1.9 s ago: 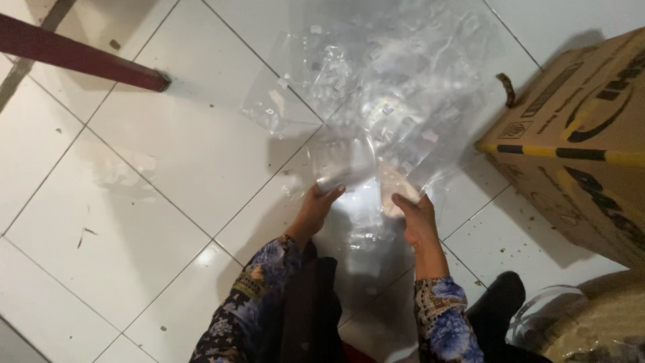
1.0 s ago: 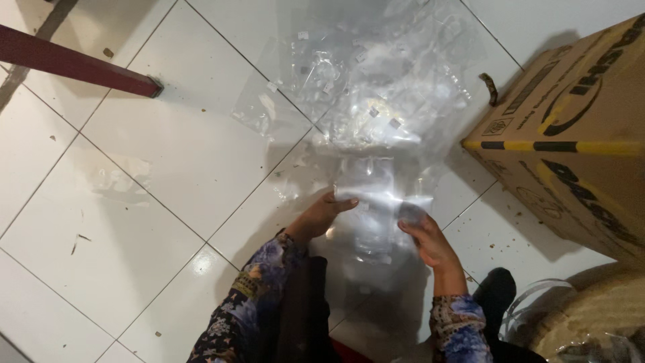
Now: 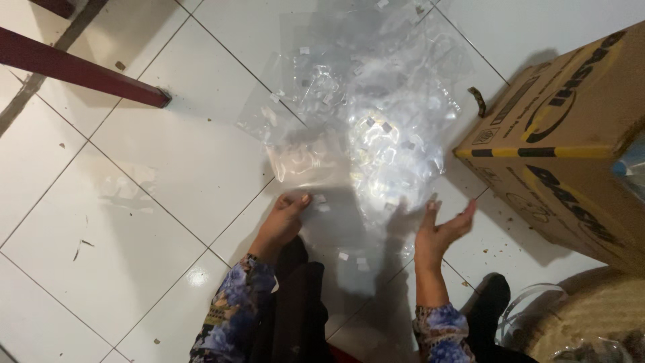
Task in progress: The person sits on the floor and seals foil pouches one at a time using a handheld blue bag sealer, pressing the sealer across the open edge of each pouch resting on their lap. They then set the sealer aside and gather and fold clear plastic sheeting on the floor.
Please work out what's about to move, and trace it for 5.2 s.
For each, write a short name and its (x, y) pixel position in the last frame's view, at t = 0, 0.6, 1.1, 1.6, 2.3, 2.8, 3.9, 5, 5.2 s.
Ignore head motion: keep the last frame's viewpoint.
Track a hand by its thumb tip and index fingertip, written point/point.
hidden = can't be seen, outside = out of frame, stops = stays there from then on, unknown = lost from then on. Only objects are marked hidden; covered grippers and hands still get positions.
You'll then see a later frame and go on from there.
stack of clear plastic bags: (321, 192) (316, 193) (347, 208) (346, 195) (290, 189) (317, 195) (334, 199) (348, 199) (344, 201)
clear plastic bag: hidden hidden hidden hidden (369, 252) (400, 207) (409, 213) (362, 204) hidden
left hand: (311, 191)/(316, 193) (305, 186)/(311, 182) (331, 199)/(344, 203) (348, 221)/(352, 212) (286, 184)/(287, 174) (316, 190)/(318, 178) (328, 192)/(334, 193) (323, 176)/(342, 187) (320, 183)/(330, 190)
right hand: (428, 196)/(471, 190) (456, 184)/(457, 168) (362, 198)/(371, 175) (364, 183)/(374, 180) (334, 281)/(358, 234) (400, 199)/(442, 184) (406, 229)/(414, 212) (369, 201)/(382, 175) (364, 201)/(372, 179)

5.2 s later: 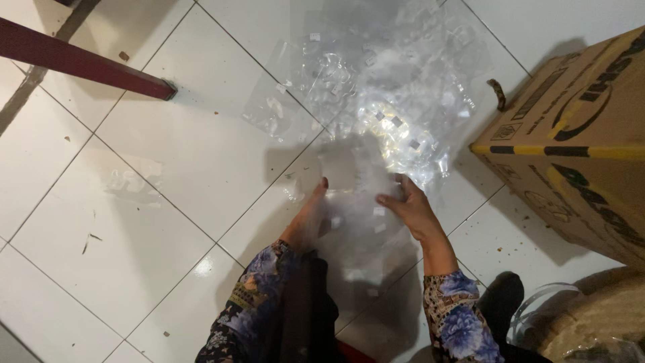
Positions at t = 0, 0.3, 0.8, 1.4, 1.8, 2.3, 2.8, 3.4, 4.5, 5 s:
stack of clear plastic bags: (355, 197) (355, 192) (347, 192) (316, 173) (319, 172) (311, 159) (302, 165) (330, 176) (349, 186) (342, 182)
clear plastic bag: hidden hidden hidden (370, 214) (369, 206) (360, 193) (420, 242) (386, 184) hidden hidden
left hand: (330, 178)/(339, 185) (339, 178)/(349, 183) (342, 181)/(353, 186) (314, 165)/(331, 163) (316, 163)/(338, 160) (302, 158)/(321, 147) (296, 160)/(309, 158) (308, 165)/(338, 162) (338, 173)/(347, 176) (333, 175)/(334, 171)
right hand: (375, 197)/(383, 174) (386, 180)/(394, 170) (351, 166)/(379, 142) (378, 225)/(385, 190) (383, 183)/(390, 180) (350, 217)/(366, 210) (459, 230)/(461, 215) (394, 196)/(399, 187) (417, 178)/(412, 177) (383, 195)/(387, 179)

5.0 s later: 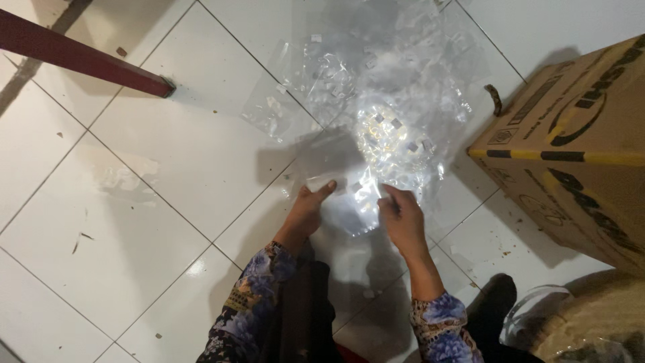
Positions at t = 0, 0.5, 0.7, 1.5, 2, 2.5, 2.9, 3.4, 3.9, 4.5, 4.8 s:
stack of clear plastic bags: (341, 184) (312, 165) (322, 170) (324, 187) (337, 196) (339, 196) (319, 179) (319, 182) (307, 180) (332, 187) (327, 193)
clear plastic bag: hidden hidden hidden hidden hidden hidden (370, 266) (367, 258) (375, 220) hidden hidden
left hand: (331, 176)/(332, 173) (301, 158)/(307, 154) (313, 162)/(315, 160) (324, 188)/(321, 179) (338, 190)/(335, 186) (339, 191)/(338, 183) (316, 180)/(315, 172) (317, 180)/(314, 169) (302, 174)/(300, 166) (302, 176)/(320, 168) (326, 187)/(328, 181)
right hand: (381, 197)/(385, 181) (395, 230)/(400, 217) (450, 204)/(450, 195) (451, 232)/(497, 255) (449, 211)/(489, 191) (407, 195)/(447, 174) (378, 284)/(442, 299) (369, 260)/(402, 261) (406, 236)/(405, 222) (349, 200)/(365, 176) (446, 204)/(493, 196)

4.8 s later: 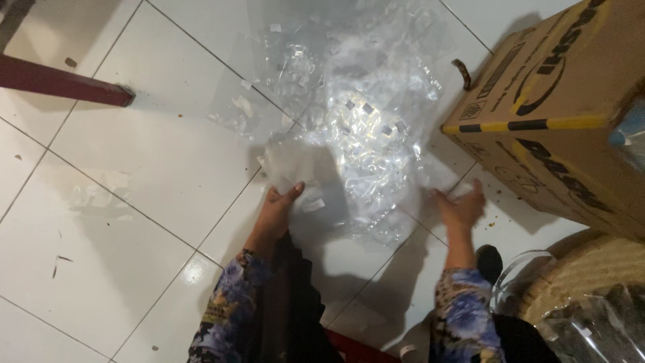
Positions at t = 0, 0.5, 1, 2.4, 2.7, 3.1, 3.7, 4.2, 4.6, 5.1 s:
stack of clear plastic bags: (306, 187) (331, 197) (334, 199) (291, 193) (319, 195) (337, 191) (340, 196) (340, 205) (330, 199) (325, 192)
small bunch of clear plastic bags: (388, 212) (382, 209) (382, 202) (409, 243) (380, 210) (355, 194) hidden hidden hidden hidden
clear plastic bag: hidden hidden hidden hidden hidden hidden hidden (354, 126) (368, 71) hidden
left hand: (304, 180)/(306, 175) (329, 187)/(329, 182) (335, 188)/(329, 178) (278, 179)/(288, 174) (307, 185)/(307, 180) (306, 176)/(302, 166) (328, 182)/(328, 172) (339, 200)/(338, 190) (325, 188)/(311, 180) (308, 179)/(307, 182)
right hand: (426, 184)/(471, 171) (380, 196)/(414, 187) (379, 175)/(410, 179) (444, 246)/(447, 220) (404, 219)/(406, 198) (355, 183)/(370, 157) (342, 174)/(377, 150) (368, 104)/(361, 108) (398, 80)/(397, 73) (347, 193)/(353, 186)

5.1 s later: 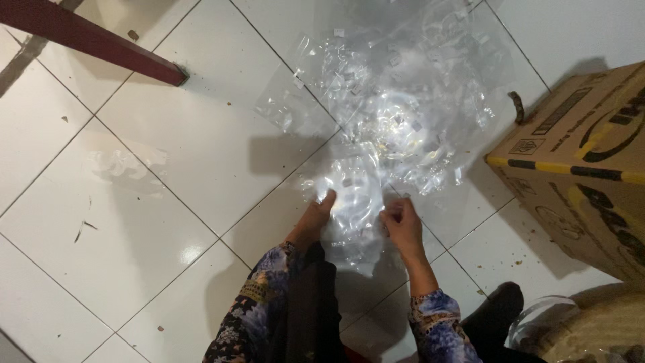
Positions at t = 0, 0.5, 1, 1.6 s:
stack of clear plastic bags: (355, 202) (359, 201) (363, 196) (385, 208)
left hand: (341, 186)/(337, 188) (351, 195)/(345, 180) (350, 186)/(329, 159) (369, 227)/(363, 179)
right hand: (378, 207)/(384, 200) (407, 175)/(413, 174) (371, 178)/(382, 169) (416, 142)/(379, 140)

